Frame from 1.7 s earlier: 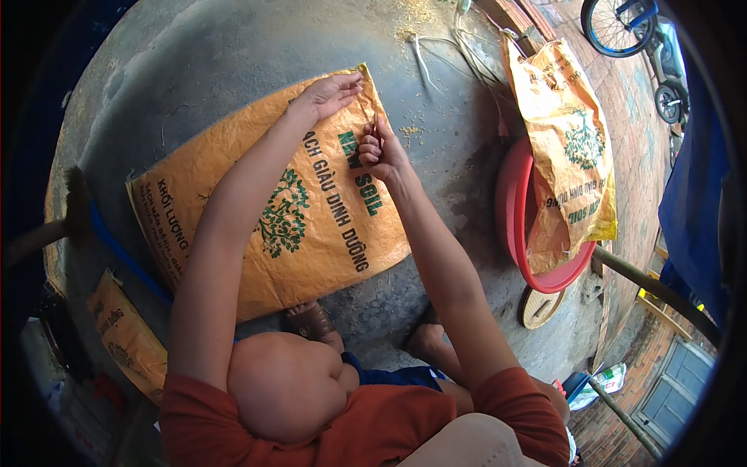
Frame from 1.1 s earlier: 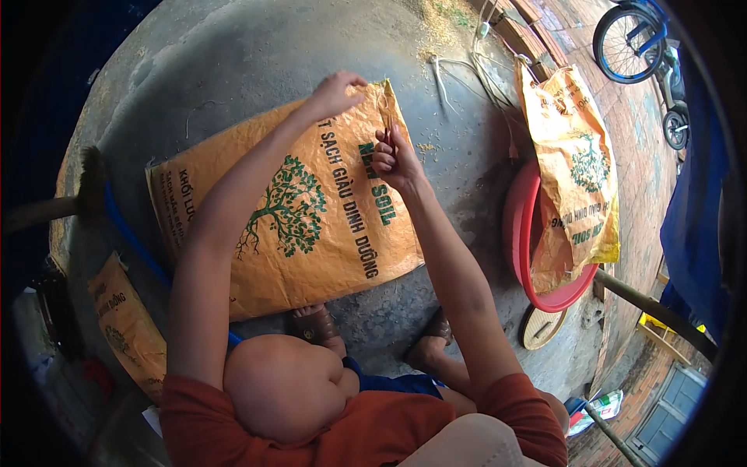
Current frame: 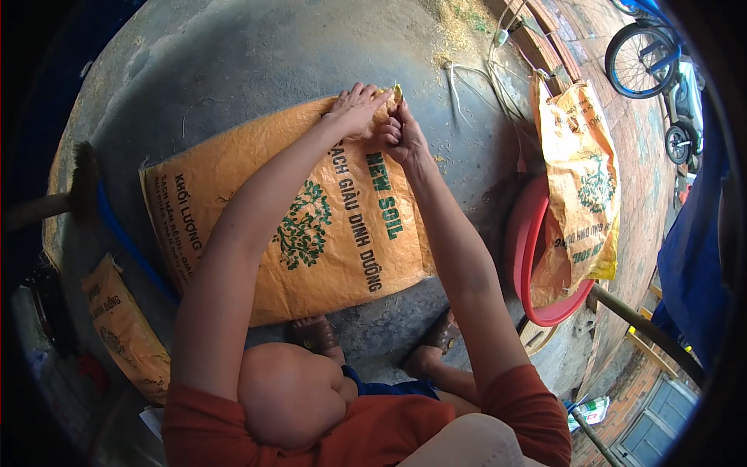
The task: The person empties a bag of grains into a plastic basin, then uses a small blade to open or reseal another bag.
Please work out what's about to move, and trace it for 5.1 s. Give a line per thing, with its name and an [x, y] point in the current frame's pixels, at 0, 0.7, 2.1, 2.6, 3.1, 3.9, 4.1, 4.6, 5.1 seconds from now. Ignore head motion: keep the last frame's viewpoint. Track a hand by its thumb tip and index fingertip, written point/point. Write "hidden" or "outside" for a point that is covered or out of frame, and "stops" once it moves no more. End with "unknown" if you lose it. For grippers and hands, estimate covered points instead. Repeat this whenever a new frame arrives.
orange woven sack with tree print: [294, 212] [297, 212] [297, 212] [303, 213] [305, 215] [307, 217] [307, 222] [312, 223] [291, 222]
red-handled thread snips: [398, 113] [403, 111] [495, 102] [444, 180] [446, 204] [446, 206] [447, 207] [419, 216] [486, 196]
left hand: [365, 128]/[389, 91] [363, 132]/[389, 91] [370, 140]/[386, 92] [381, 141]/[388, 108] [405, 150]/[399, 145] [411, 220]/[405, 223] [406, 222]/[403, 227] [406, 212]/[400, 220] [338, 203]/[346, 212]
right hand: [406, 100]/[397, 111] [412, 99]/[400, 111] [496, 92]/[481, 99] [435, 187]/[445, 185] [432, 206]/[431, 210] [432, 214]/[429, 218] [432, 214]/[430, 218] [404, 226]/[401, 220] [462, 201]/[464, 192]

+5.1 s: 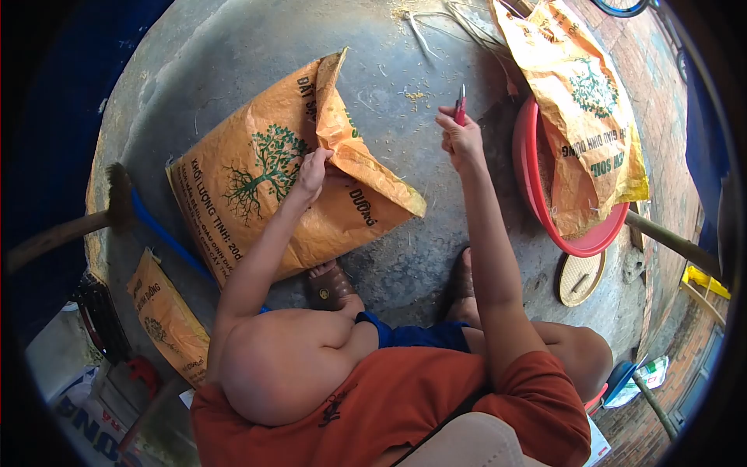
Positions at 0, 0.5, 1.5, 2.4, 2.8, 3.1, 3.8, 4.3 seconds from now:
orange woven sack with tree print: [286, 173] [276, 177] [276, 169] [279, 173] [277, 175] [283, 170] [276, 181] [276, 185]
red-handled thread snips: [460, 109] [448, 90] [363, 108] [398, 111] [438, 101] [419, 114] [539, 88] [399, 48]
left hand: [323, 148]/[336, 156] [312, 153]/[326, 155] [313, 149]/[324, 154] [322, 148]/[327, 158] [314, 147]/[326, 152] [321, 139]/[315, 128] [296, 80]/[296, 77] [287, 77]/[296, 77]
right hand: [436, 118]/[438, 111] [429, 99]/[426, 94] [354, 116]/[360, 119] [383, 117]/[388, 127] [422, 108]/[428, 116] [410, 123]/[415, 128] [526, 96]/[525, 105] [396, 62]/[389, 46]

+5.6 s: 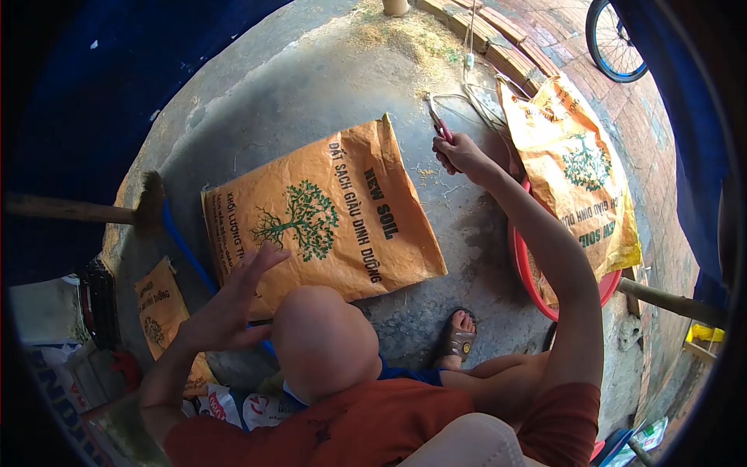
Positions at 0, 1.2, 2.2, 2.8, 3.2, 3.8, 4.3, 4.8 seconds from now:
orange woven sack with tree print: [317, 218] [317, 218] [317, 218] [317, 218] [317, 218] [312, 235] stops
red-handled thread snips: [442, 130] [445, 131] [445, 135] [438, 128] [461, 97] [483, 96] [452, 138] [366, 134]
thin white stitching thread: hidden hidden hidden hidden hidden [407, 137] [362, 118] [375, 111]
left hand: [277, 329]/[276, 251] [284, 326]/[247, 251] [308, 322]/[337, 263] [310, 325]/[335, 263] [323, 197]/[332, 160] [350, 144]/[359, 141] [353, 87]/[358, 101] [378, 76]/[385, 90]
right hand: [433, 140]/[436, 154] [436, 140]/[437, 153] [435, 146]/[435, 158] [427, 139]/[424, 147] [447, 109]/[443, 116] [463, 100]/[468, 108] [438, 137]/[440, 135] [362, 144]/[381, 148]

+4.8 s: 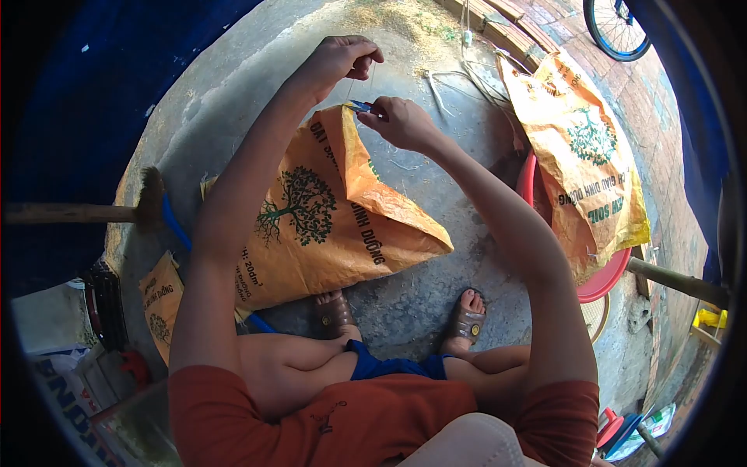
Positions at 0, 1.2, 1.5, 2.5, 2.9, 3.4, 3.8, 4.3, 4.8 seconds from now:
red-handled thread snips: [363, 107] [350, 105] [433, 94] [559, 45] [506, 60] [584, 78] [540, 71] [484, 120] [431, 183]
thin white stitching thread: [371, 82] [367, 64] [347, 74] [493, 129] [472, 69] [528, 93] [526, 131] hidden hidden
left hand: [372, 46]/[380, 60] [352, 19]/[364, 33] [374, 23]/[380, 40] [484, 96]/[481, 117] [471, 62]/[479, 72] [477, 74]/[486, 74] [448, 80]/[459, 80] [376, 136]/[382, 135] [267, 181]/[253, 158]
right hand: [360, 118]/[379, 122] [347, 112]/[360, 113] [423, 102]/[431, 104] [537, 52]/[530, 59] [490, 75]/[496, 61] [559, 97]/[563, 111] [544, 89]/[543, 87] [494, 135]/[482, 124] [413, 190]/[428, 178]

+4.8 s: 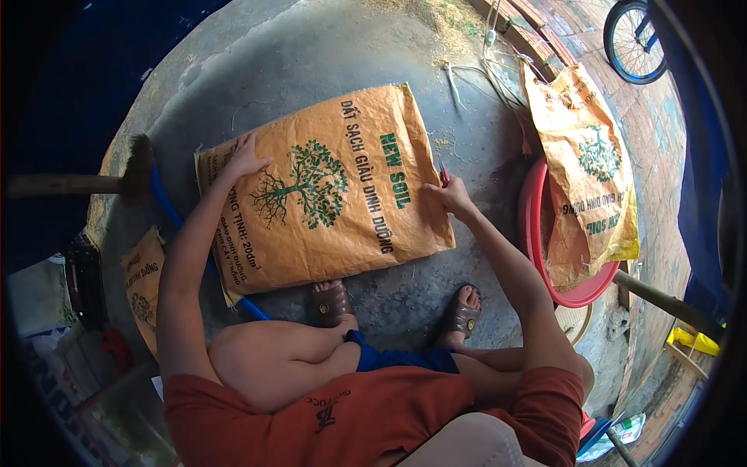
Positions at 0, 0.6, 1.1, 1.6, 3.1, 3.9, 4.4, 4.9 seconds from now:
orange woven sack with tree print: [324, 189] [316, 189] [229, 155] [176, 79] [215, 22] outside outside hidden
red-handled thread snips: [445, 177] [429, 138] [357, 21] [433, 27] [471, 54] [475, 60] [480, 66] [481, 63]
left hand: [271, 157]/[257, 131] [220, 202]/[212, 213] [98, 159]/[106, 156] unknown
right hand: [426, 183]/[441, 172] [413, 155]/[411, 152] [336, 49]/[345, 48] [419, 44]/[419, 46] [462, 67]/[455, 67] [464, 70]/[458, 70] [472, 76]/[464, 76] [477, 78]/[474, 84]

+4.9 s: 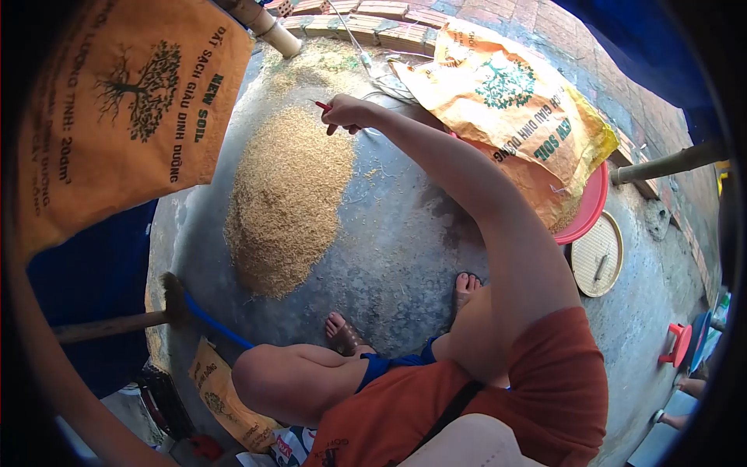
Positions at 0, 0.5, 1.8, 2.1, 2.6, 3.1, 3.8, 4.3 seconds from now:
orange woven sack with tree print: [134, 111] [198, 60] [431, 104] [427, 103] [418, 100] stops
red-handled thread snips: [323, 107] [418, 56] hidden hidden hidden hidden hidden hidden
left hand: [87, 69]/[79, 70] [82, 87]/[78, 90] [254, 248]/[252, 235] [216, 316]/[211, 313] [232, 351]/[230, 358] [235, 370]/[225, 368] [218, 370]/[219, 372] [220, 369]/[219, 369]
right hand: [327, 120]/[331, 125] [416, 31]/[411, 52] [402, 140]/[369, 123] [360, 141]/[343, 124] [298, 197]/[287, 187] [299, 202]/[287, 192] [295, 210]/[287, 200] [257, 239]/[252, 229]

